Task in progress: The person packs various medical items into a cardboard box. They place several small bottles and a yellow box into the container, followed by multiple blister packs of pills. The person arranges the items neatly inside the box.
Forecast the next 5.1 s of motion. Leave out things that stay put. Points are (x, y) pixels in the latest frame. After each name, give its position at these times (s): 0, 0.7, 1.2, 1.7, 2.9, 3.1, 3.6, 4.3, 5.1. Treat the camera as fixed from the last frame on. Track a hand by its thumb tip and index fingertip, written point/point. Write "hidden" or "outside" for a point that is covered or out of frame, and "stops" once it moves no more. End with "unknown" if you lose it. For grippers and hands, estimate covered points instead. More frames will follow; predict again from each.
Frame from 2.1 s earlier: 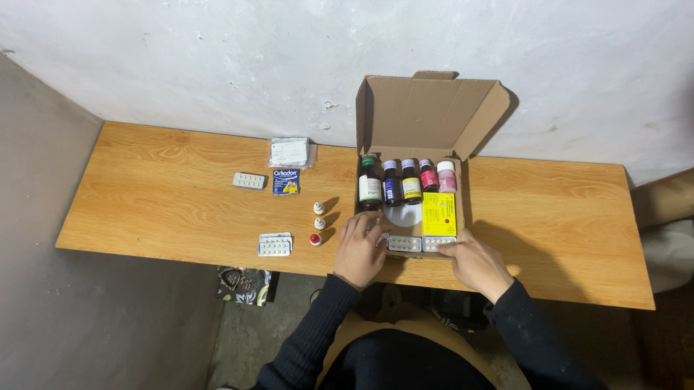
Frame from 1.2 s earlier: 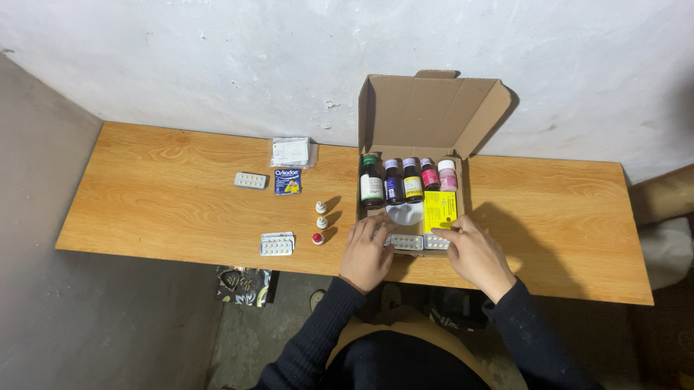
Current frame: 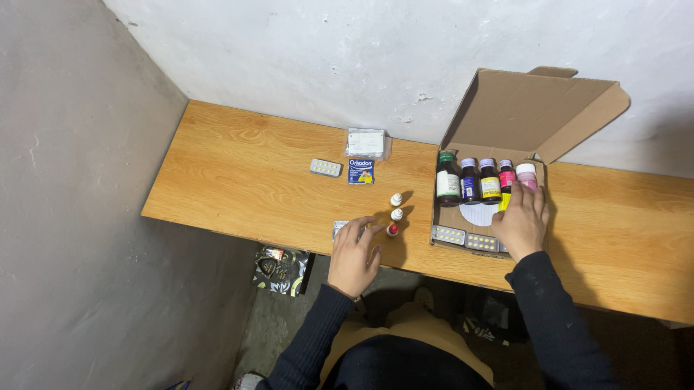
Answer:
silver blister pack of pills: (339, 231) (339, 231) (341, 231) (342, 230) (338, 235) (341, 234) (360, 216) (474, 223) (458, 237)
left hand: (377, 249)/(380, 225) (344, 254)/(338, 215) (332, 244)/(321, 215) (333, 244)/(322, 218) (330, 239)/(322, 232) (329, 238)/(323, 229) (359, 226)/(349, 195) (449, 238)/(457, 216) (444, 253)/(447, 225)
right hand: (500, 213)/(516, 182) (362, 251)/(354, 226) (351, 237)/(345, 215) (351, 237)/(346, 221) (347, 236)/(345, 227) (351, 227)/(348, 220) (371, 218)/(368, 208) (487, 226)/(488, 219) (466, 237)/(464, 231)

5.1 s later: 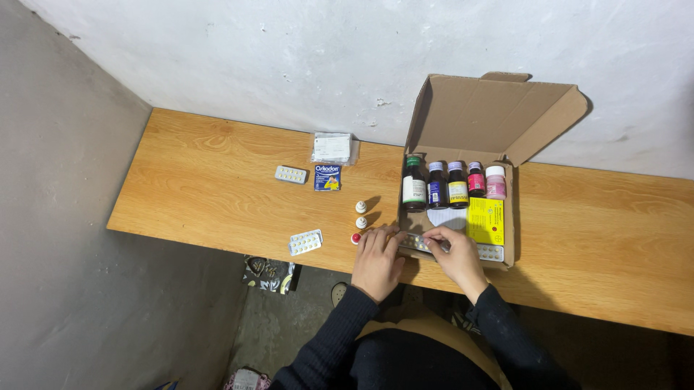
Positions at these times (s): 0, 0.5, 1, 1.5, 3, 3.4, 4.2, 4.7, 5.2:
silver blister pack of pills: (306, 242) (306, 242) (306, 242) (306, 242) (291, 244) (297, 241) (297, 243) (427, 220) (449, 248)
left hand: (400, 262)/(402, 233) (401, 261)/(402, 235) (400, 262)/(403, 236) (403, 263)/(406, 237) (275, 261)/(267, 240) (278, 252)/(272, 241) (276, 244)/(275, 245) (394, 232)/(396, 217) (426, 268)/(426, 246)
right hand: (426, 242)/(424, 236) (424, 245)/(423, 238) (424, 244)/(422, 235) (423, 240)/(421, 231) (289, 251)/(283, 240) (299, 248)/(295, 238) (300, 247)/(297, 241) (443, 225)/(438, 215) (466, 245)/(459, 241)

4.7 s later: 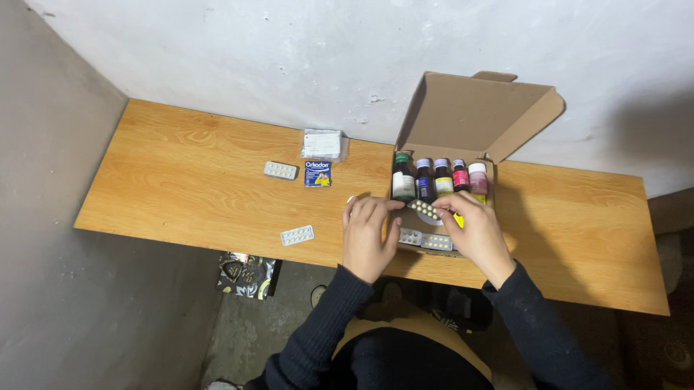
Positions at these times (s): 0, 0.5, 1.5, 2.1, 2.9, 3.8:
silver blister pack of pills: (424, 209) (443, 238) (438, 240) (439, 241) (431, 242) (431, 242)
left hand: (396, 220)/(397, 205) (422, 257)/(420, 236) (420, 257)/(418, 237) (421, 258)/(419, 237) (275, 248)/(263, 218) (271, 261)/(257, 232)
right hand: (441, 212)/(436, 203) (458, 234)/(451, 230) (451, 234)/(448, 233) (451, 235)/(446, 232) (296, 239)/(289, 227) (288, 241)/(286, 228)

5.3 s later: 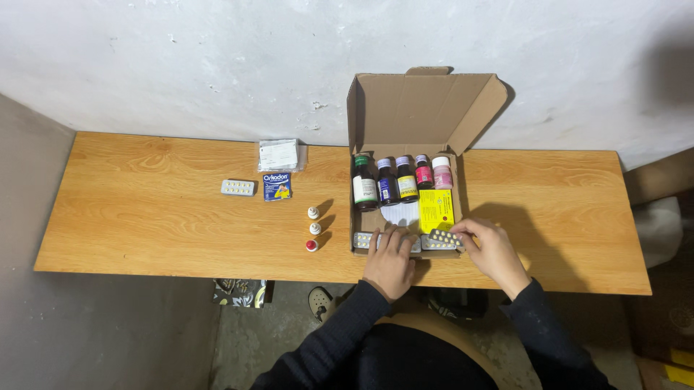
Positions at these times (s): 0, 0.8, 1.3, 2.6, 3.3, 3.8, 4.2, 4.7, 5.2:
left hand: (409, 264)/(411, 237) (417, 264)/(417, 237) (422, 268)/(417, 237) (426, 265)/(417, 234) (388, 244)/(375, 204) (227, 236)/(201, 204) (215, 241)/(195, 212) (211, 242)/(189, 212) (222, 212)/(195, 180)
right hand: (459, 236)/(454, 230) (452, 240)/(448, 238) (453, 241)/(450, 236) (455, 246)/(454, 237) (383, 211)/(379, 200) (214, 204)/(207, 181) (217, 197)/(215, 175) (217, 193)/(218, 177) (226, 206)/(219, 184)

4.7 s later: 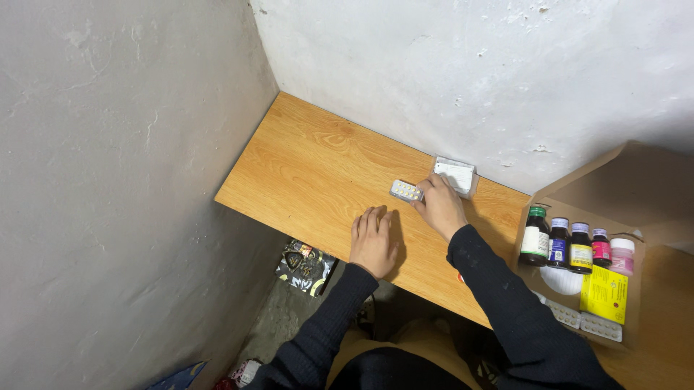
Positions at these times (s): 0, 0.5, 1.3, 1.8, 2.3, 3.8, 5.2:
silver blister pack of pills: (407, 191) (448, 212) (555, 308) (535, 302) (529, 303) (526, 301) (528, 296)
left hand: (394, 245)/(388, 211) (444, 227)/(439, 191) (568, 320)/(576, 296) (530, 318)/(550, 291) (527, 316)/(544, 289) (528, 315)/(540, 287) (392, 247)/(389, 214)
right hand: (413, 202)/(419, 188) (466, 227)/(469, 204) (593, 314)/(588, 306) (565, 306)/(557, 299) (560, 306)/(552, 299) (543, 309)/(539, 291) (410, 201)/(413, 184)

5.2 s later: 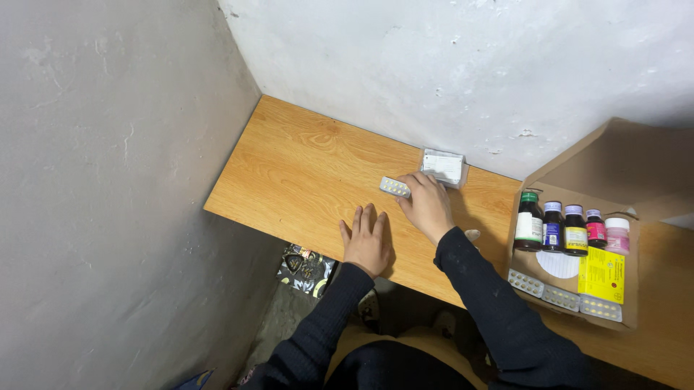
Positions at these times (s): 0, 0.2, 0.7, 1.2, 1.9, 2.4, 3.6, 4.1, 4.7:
silver blister pack of pills: (396, 187) (391, 186) (390, 185) (401, 193) (492, 237) (590, 276) (571, 304) stops
left hand: (385, 245)/(381, 212) (386, 246)/(377, 212) (383, 245)/(374, 211) (388, 234)/(369, 200) (477, 243)/(480, 221) (563, 284)/(580, 258) (538, 301)/(542, 275) (543, 301)/(542, 268) (552, 312)/(541, 267)
right hand: (399, 198)/(401, 181) (391, 198)/(395, 177) (393, 196)/(395, 180) (404, 203)/(404, 184) (495, 250)/(496, 225) (610, 278)/(602, 269) (596, 307)/(588, 298) (596, 310)/(584, 296) (595, 310)/(581, 295)

